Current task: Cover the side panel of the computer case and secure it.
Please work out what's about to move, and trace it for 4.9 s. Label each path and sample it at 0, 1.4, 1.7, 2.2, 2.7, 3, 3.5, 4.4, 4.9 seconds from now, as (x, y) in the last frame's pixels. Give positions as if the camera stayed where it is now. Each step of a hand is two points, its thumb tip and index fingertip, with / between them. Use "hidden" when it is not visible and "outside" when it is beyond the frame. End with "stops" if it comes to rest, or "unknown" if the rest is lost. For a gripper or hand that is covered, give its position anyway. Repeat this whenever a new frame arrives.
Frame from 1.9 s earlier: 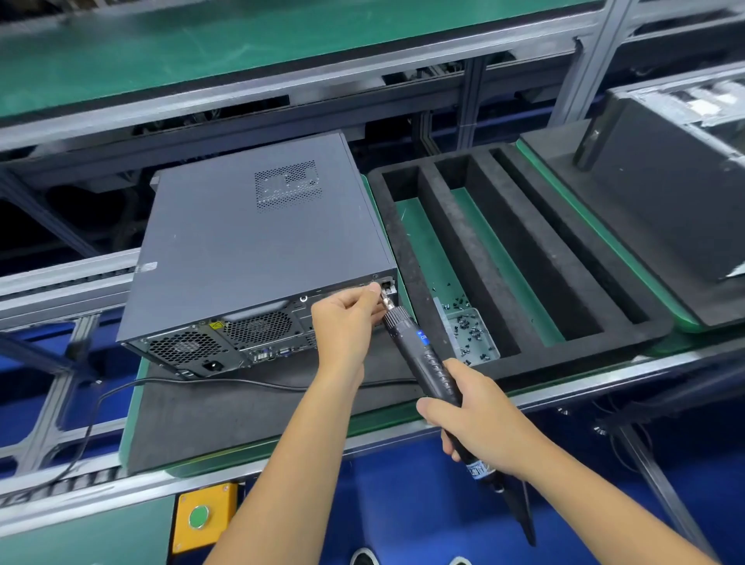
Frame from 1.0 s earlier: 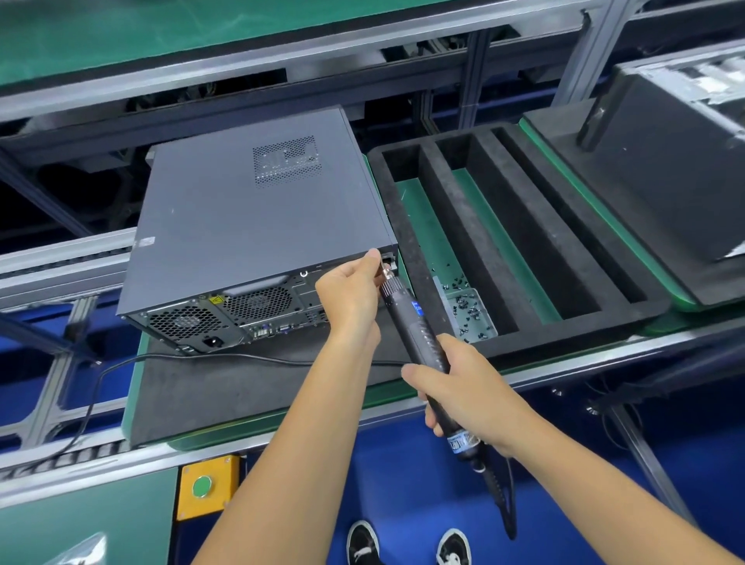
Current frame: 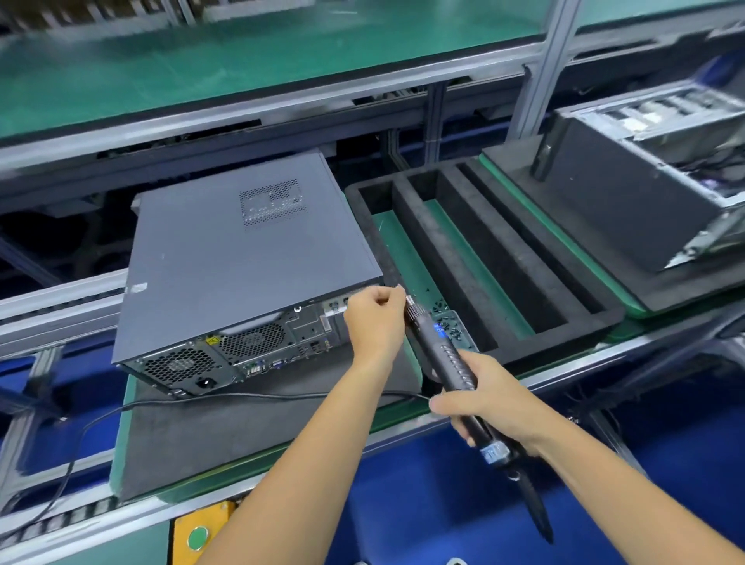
black electric screwdriver: (452, 366) (456, 272) (468, 266) (470, 261) (301, 386) (262, 448) (243, 456) (251, 442) (245, 438)
left hand: (397, 288)/(404, 309) (424, 275)/(430, 277) (425, 263)/(435, 265) (418, 183)/(421, 183) (243, 281)/(244, 275) (198, 355)/(203, 351) (173, 371)/(178, 377) (205, 346)/(216, 346) (204, 345)/(218, 339)
right hand: (424, 406)/(435, 379) (445, 287)/(452, 283) (455, 282)/(466, 279) (449, 286)/(456, 274) (272, 434)/(299, 405) (237, 507)/(263, 460) (217, 520)/(250, 470) (222, 493)/(253, 456) (212, 487)/(239, 450)

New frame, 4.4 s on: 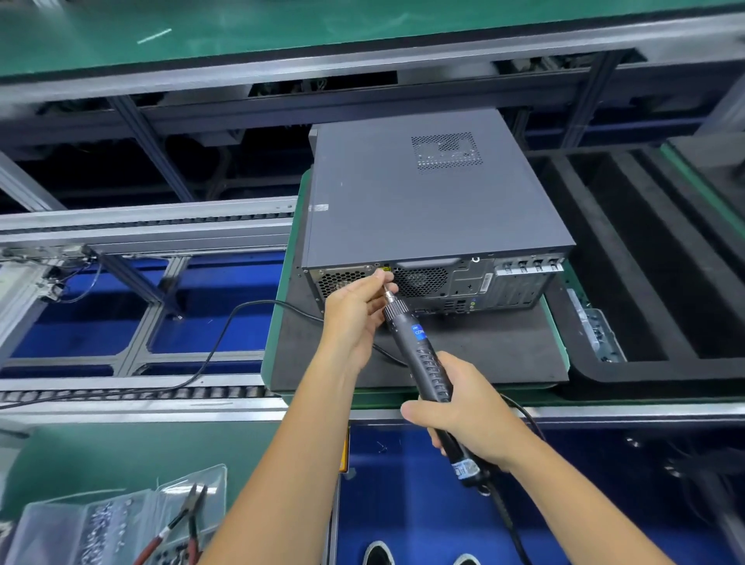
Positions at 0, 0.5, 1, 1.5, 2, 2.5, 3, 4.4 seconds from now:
black electric screwdriver: (427, 370) (420, 366) (412, 368) (411, 367) (409, 363) (401, 362) (398, 361) (429, 351)
left hand: (383, 273)/(393, 275) (381, 271)/(394, 270) (380, 269)/(394, 270) (380, 270)/(391, 271) (356, 227)/(360, 203) (362, 229)/(372, 210) (360, 233)/(371, 214) (381, 264)/(382, 224)
right hand: (399, 408)/(425, 384) (387, 399)/(409, 375) (381, 397)/(410, 380) (377, 394)/(407, 380) (380, 392)/(409, 378) (367, 390)/(397, 376) (364, 385)/(391, 374) (399, 378)/(424, 367)

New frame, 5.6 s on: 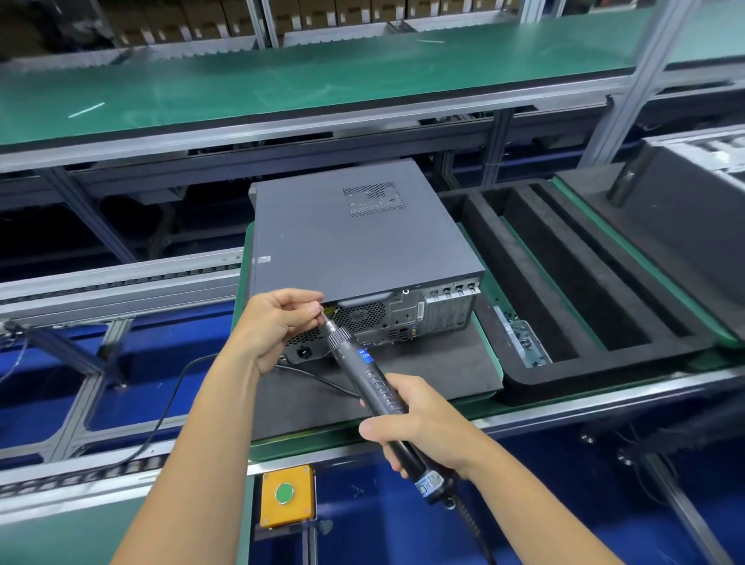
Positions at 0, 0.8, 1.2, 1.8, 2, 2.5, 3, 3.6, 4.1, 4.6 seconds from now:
black electric screwdriver: (378, 391) (371, 398) (372, 399) (368, 403) (367, 405) (360, 397) (358, 396) (355, 394) (351, 394) (361, 385)
left hand: (316, 310)/(320, 298) (311, 302)/(317, 309) (312, 311)/(318, 314) (315, 313)/(324, 312) (315, 317)/(324, 317) (321, 313)/(336, 312) (322, 312)/(333, 312) (322, 309)/(330, 310) (292, 314)/(306, 317) (310, 313)/(331, 289)
right hand: (359, 429)/(376, 409) (349, 434)/(365, 410) (353, 438)/(378, 415) (348, 439)/(367, 417) (347, 439)/(371, 419) (336, 431)/(360, 411) (332, 426)/(356, 409) (330, 424)/(353, 408) (322, 417)/(346, 406) (331, 396)/(355, 397)

